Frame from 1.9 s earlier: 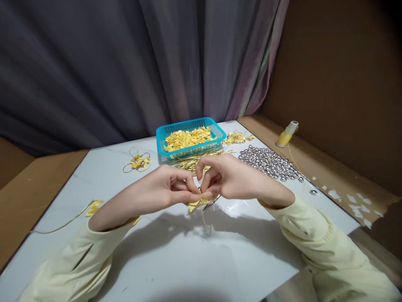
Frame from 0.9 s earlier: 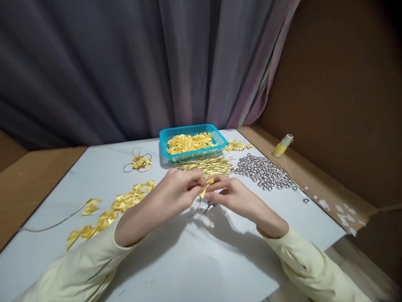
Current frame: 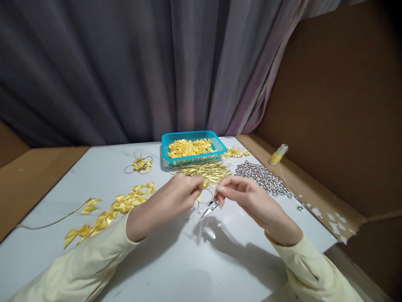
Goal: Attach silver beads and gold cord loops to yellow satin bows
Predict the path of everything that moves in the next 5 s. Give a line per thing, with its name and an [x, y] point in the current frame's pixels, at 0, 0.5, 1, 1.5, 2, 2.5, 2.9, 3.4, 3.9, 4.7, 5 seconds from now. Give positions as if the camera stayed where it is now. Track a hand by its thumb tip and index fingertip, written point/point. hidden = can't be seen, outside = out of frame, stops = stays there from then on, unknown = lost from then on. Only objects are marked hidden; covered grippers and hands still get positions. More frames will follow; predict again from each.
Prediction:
yellow satin bow with silver bead and gold loop: [203, 190] [203, 197] [207, 212] [206, 213] [206, 213] [212, 205] [216, 201] [217, 201] [218, 201] [221, 199] [221, 195]
sewing needle with thin thread: [215, 195] [223, 180] [228, 173] [216, 209] [212, 207] [220, 201] [223, 203] hidden hidden hidden hidden
left hand: [196, 189]/[198, 198] [197, 193]/[199, 201] [202, 209]/[203, 216] [202, 212]/[202, 218] [208, 212]/[205, 214] [213, 204]/[223, 193] [213, 200]/[223, 194] [214, 200]/[225, 195] [216, 201]/[226, 197] [217, 198]/[228, 197] [216, 194]/[227, 192]
right hand: [219, 190]/[220, 198] [225, 179]/[233, 184] [231, 173]/[237, 181] [226, 212]/[220, 218] [218, 209]/[217, 214] [223, 205]/[224, 209] [224, 210]/[223, 218] [228, 205]/[229, 205] [230, 209]/[227, 211] [230, 203]/[229, 203] [228, 203]/[228, 209]

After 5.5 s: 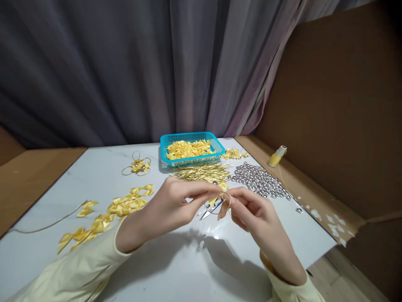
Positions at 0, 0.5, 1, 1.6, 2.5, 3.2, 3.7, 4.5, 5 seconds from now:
yellow satin bow with silver bead and gold loop: [219, 195] [218, 196] [218, 197] [218, 198] [218, 197] [218, 199] [219, 203] stops
left hand: [211, 195]/[223, 192] [210, 198]/[221, 198] [211, 199]/[222, 198] [213, 197]/[218, 195] [213, 196]/[220, 196] [214, 200]/[220, 202] [215, 202]/[223, 205] [216, 203]/[220, 201] [219, 200]/[217, 199]
right hand: [229, 198]/[222, 204] [224, 203]/[225, 195] [225, 203]/[225, 196] [226, 204]/[224, 198] [231, 194]/[228, 192] [224, 205]/[224, 197] [224, 202]/[225, 198] [225, 202]/[228, 193] [223, 202]/[226, 193]

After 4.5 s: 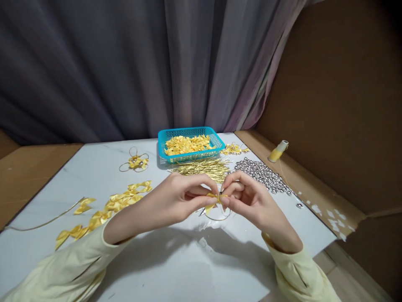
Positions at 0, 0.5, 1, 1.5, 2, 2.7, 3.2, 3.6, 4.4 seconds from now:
left hand: [214, 201]/[218, 200] [216, 198]/[215, 197] [211, 196]/[214, 193] [211, 195]/[211, 195] [211, 193]/[209, 192] [210, 194]/[211, 193] [211, 200]/[216, 199] [211, 201]/[214, 202] [212, 200]/[216, 198]
right hand: [223, 200]/[226, 191] [221, 200]/[224, 190] [225, 204]/[224, 201] [226, 204]/[222, 204] [225, 201]/[220, 201] [225, 205]/[215, 202] [224, 205]/[219, 206] [226, 205]/[222, 206] [227, 202]/[221, 201]

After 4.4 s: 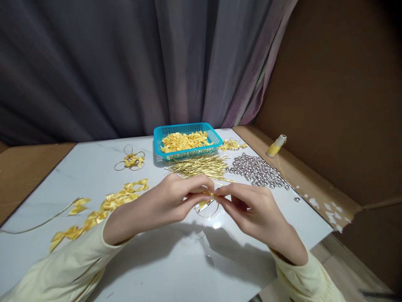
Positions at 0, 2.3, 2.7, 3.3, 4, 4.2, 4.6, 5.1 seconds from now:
yellow satin bow with silver bead and gold loop: [208, 200] [207, 181] [198, 171] [191, 161] [206, 176] [205, 175] [206, 178] [209, 181]
sewing needle with thin thread: hidden hidden hidden [229, 213] [223, 186] [218, 183] [223, 191] [228, 188]
left hand: [207, 198]/[212, 196] [203, 179]/[208, 177] [199, 168]/[202, 168] [194, 160]/[195, 161] [202, 176]/[208, 173] [202, 176]/[206, 173] [204, 177]/[201, 175] [206, 181]/[204, 178]

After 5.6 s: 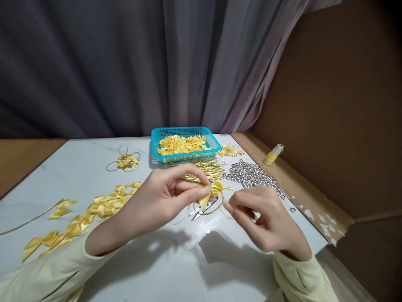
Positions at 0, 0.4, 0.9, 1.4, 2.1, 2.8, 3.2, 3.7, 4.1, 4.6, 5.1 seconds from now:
yellow satin bow with silver bead and gold loop: [210, 192] [211, 194] [211, 196] [210, 198] [207, 200] [209, 193] [211, 191] [211, 196] [211, 198] [211, 196] [212, 192]
sewing needle with thin thread: [224, 201] [224, 205] [224, 205] [222, 207] [217, 208] [213, 207] [214, 205] [215, 207] [217, 208] [216, 204] [217, 201]
right hand: [231, 210]/[247, 227] [231, 210]/[245, 227] [232, 212]/[246, 227] [230, 214]/[246, 231] [223, 213]/[230, 230] [220, 213]/[220, 229] [220, 211]/[218, 229] [221, 214]/[220, 232] [220, 211]/[221, 227] [218, 208]/[217, 221] [220, 205]/[220, 218]

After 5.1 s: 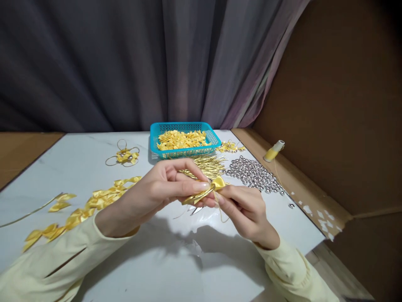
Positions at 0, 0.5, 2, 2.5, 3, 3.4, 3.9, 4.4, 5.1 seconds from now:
yellow satin bow with silver bead and gold loop: [210, 187] [211, 185] [197, 171] [193, 179] [192, 176] [191, 178] [195, 183] [196, 182] [197, 186]
sewing needle with thin thread: [215, 195] [215, 194] [202, 180] [197, 187] [200, 186] [202, 189] [204, 194] stops
left hand: [210, 186]/[204, 184] [208, 185]/[204, 183] [196, 173]/[192, 170] [190, 180]/[187, 176] [188, 177]/[186, 174] [187, 178]/[185, 176] [192, 183]/[188, 181] [193, 182]/[188, 180] [193, 185]/[190, 183]
right hand: [218, 200]/[218, 213] [218, 199]/[219, 211] [204, 184]/[209, 196] [198, 189]/[199, 198] [202, 190]/[204, 199] [206, 193]/[213, 205] [207, 199]/[217, 212] stops

